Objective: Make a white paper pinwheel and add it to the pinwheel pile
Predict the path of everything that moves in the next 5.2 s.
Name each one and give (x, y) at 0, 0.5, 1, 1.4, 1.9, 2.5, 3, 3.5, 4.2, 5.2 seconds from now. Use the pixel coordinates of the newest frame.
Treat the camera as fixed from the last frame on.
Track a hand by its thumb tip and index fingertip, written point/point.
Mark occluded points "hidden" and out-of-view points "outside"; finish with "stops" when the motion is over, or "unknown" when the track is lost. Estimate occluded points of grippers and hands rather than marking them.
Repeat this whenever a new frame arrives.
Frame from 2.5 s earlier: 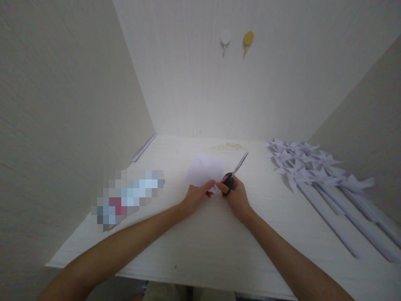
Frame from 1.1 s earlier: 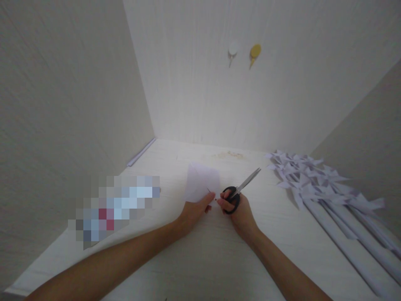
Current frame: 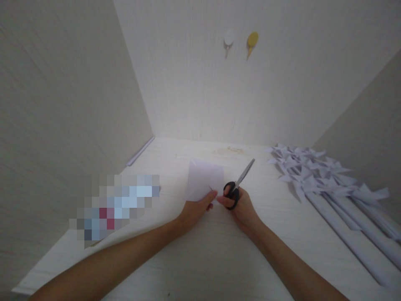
white paper square with diagonal cuts: (205, 181) (203, 178) (188, 168) (185, 168) (186, 169) (185, 169) (186, 169) (186, 169) (211, 178) (220, 172)
black-handled scissors: (237, 185) (233, 185) (218, 198) (216, 202) (216, 202) (215, 202) (215, 202) (215, 203) (235, 189) (256, 185)
left hand: (214, 190)/(211, 203) (213, 188)/(209, 200) (201, 172)/(202, 173) (199, 172)/(201, 174) (200, 172)/(201, 176) (199, 172)/(201, 175) (200, 173)/(201, 175) (200, 172)/(200, 175) (218, 194)/(216, 186) (211, 183)/(211, 187)
right hand: (217, 198)/(226, 195) (214, 196)/(223, 196) (212, 201)/(220, 218) (207, 207)/(221, 222) (208, 207)/(221, 223) (208, 207)/(220, 222) (208, 207)/(220, 225) (208, 208)/(220, 225) (213, 199)/(221, 195) (234, 185)/(241, 186)

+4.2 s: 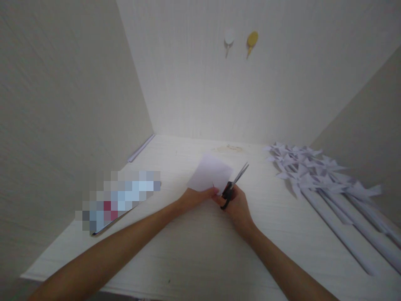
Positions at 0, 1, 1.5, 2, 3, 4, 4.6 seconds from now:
white paper square with diagonal cuts: (211, 174) (219, 168) (211, 173) (205, 171) (205, 172) (186, 166) (187, 166)
black-handled scissors: (233, 184) (254, 181) (244, 180) (237, 180) (235, 183) (215, 200) (215, 199)
left hand: (217, 189)/(215, 182) (210, 179)/(211, 182) (218, 190)/(215, 189) (215, 183)/(211, 188) (215, 184)/(211, 189) (198, 168)/(198, 170) (200, 169)/(200, 170)
right hand: (212, 194)/(219, 190) (232, 181)/(239, 182) (222, 185)/(229, 185) (217, 189)/(224, 188) (214, 191)/(223, 190) (206, 206)/(222, 223) (207, 203)/(221, 221)

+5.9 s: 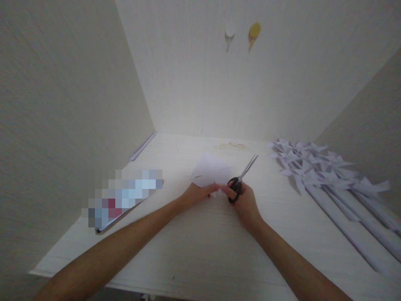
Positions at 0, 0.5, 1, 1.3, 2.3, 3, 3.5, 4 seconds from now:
white paper square with diagonal cuts: (211, 171) (217, 172) (214, 170) (207, 164) (206, 168) (209, 170) (208, 171) (189, 164)
black-handled scissors: (240, 179) (247, 178) (262, 177) (235, 180) (238, 180) (238, 179) (238, 179) (222, 186)
left hand: (219, 185)/(216, 187) (209, 173)/(209, 175) (218, 183)/(214, 181) (214, 175)/(209, 180) (217, 179)/(209, 188) (218, 183)/(211, 189) (218, 183)/(214, 188) (202, 167)/(202, 168)
right hand: (222, 185)/(227, 190) (227, 183)/(234, 184) (240, 175)/(246, 182) (218, 188)/(225, 190) (217, 191)/(225, 191) (219, 187)/(227, 190) (219, 187)/(226, 190) (213, 193)/(222, 206)

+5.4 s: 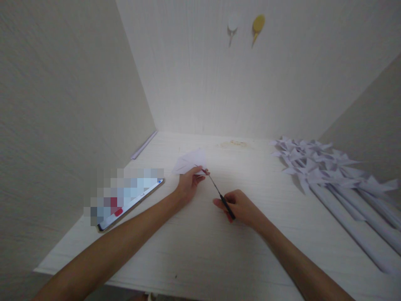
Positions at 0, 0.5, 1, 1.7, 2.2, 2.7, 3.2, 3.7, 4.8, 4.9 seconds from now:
white paper square with diagonal cuts: (190, 161) (191, 161) (196, 162) (215, 171) (224, 174) (212, 168) (207, 164) (210, 167) stops
black-handled scissors: (221, 195) (220, 194) (228, 180) (247, 174) (263, 173) (261, 172) (234, 181) (236, 180) (240, 179) (240, 179)
left hand: (203, 167)/(204, 167) (204, 167)/(204, 167) (209, 169)/(210, 171) (209, 168)/(211, 169) (222, 184)/(220, 189) (219, 180)/(216, 172) (216, 176)/(215, 170) (219, 179)/(217, 175) (221, 183)/(219, 181) (221, 183)/(219, 183)
right hand: (213, 199)/(228, 216) (213, 201)/(229, 217) (219, 187)/(225, 199) (228, 182)/(233, 182) (242, 175)/(247, 176) (240, 174)/(244, 176) (216, 194)/(222, 191) (216, 192)/(224, 190) (220, 188)/(227, 190) (219, 188)/(228, 190)

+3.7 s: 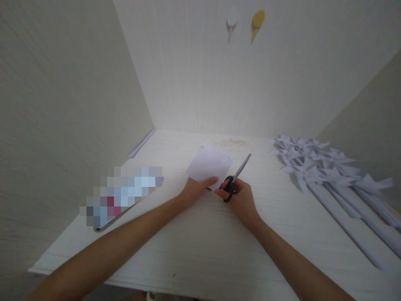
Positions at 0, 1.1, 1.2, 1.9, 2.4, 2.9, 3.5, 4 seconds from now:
white paper square with diagonal cuts: (209, 166) (210, 168) (210, 168) (196, 158) (188, 157) stops
black-handled scissors: (234, 178) (238, 177) (238, 177) (229, 175) (218, 193) stops
left hand: (218, 177)/(216, 174) (220, 182)/(217, 180) (219, 182)/(217, 181) (208, 167)/(207, 168) (200, 162)/(201, 161) stops
right hand: (214, 191)/(223, 188) (218, 187)/(225, 188) (217, 187)/(226, 188) (220, 181)/(222, 191) (211, 198)/(225, 214) stops

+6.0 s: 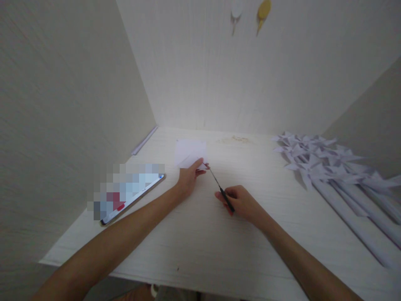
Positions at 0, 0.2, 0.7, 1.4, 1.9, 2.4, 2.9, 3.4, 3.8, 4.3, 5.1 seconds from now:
white paper square with diagonal cuts: (190, 153) (190, 154) (193, 154) (207, 159) (212, 162) (213, 162) (208, 160) stops
black-handled scissors: (221, 188) (220, 189) (232, 172) (232, 139) (218, 140) stops
wooden toothpick: hidden hidden hidden hidden hidden hidden hidden (227, 155) (225, 172) (221, 178) (219, 178)
left hand: (204, 159)/(203, 159) (203, 158)/(203, 159) (206, 161)/(206, 162) (216, 172)/(216, 174) (218, 176)/(217, 176) (219, 175)/(218, 177) (215, 172)/(215, 172) (216, 170)/(215, 172) (216, 171)/(214, 173) (216, 171)/(215, 174) (216, 169)/(213, 171)
right hand: (214, 193)/(227, 209) (214, 194)/(228, 209) (225, 180)/(224, 185) (237, 144)/(238, 145) (223, 143)/(224, 142) (222, 143)/(223, 142) (223, 140)/(224, 139) (229, 159)/(229, 156) (227, 174)/(226, 172) (220, 183)/(221, 178) (218, 178)/(219, 181)

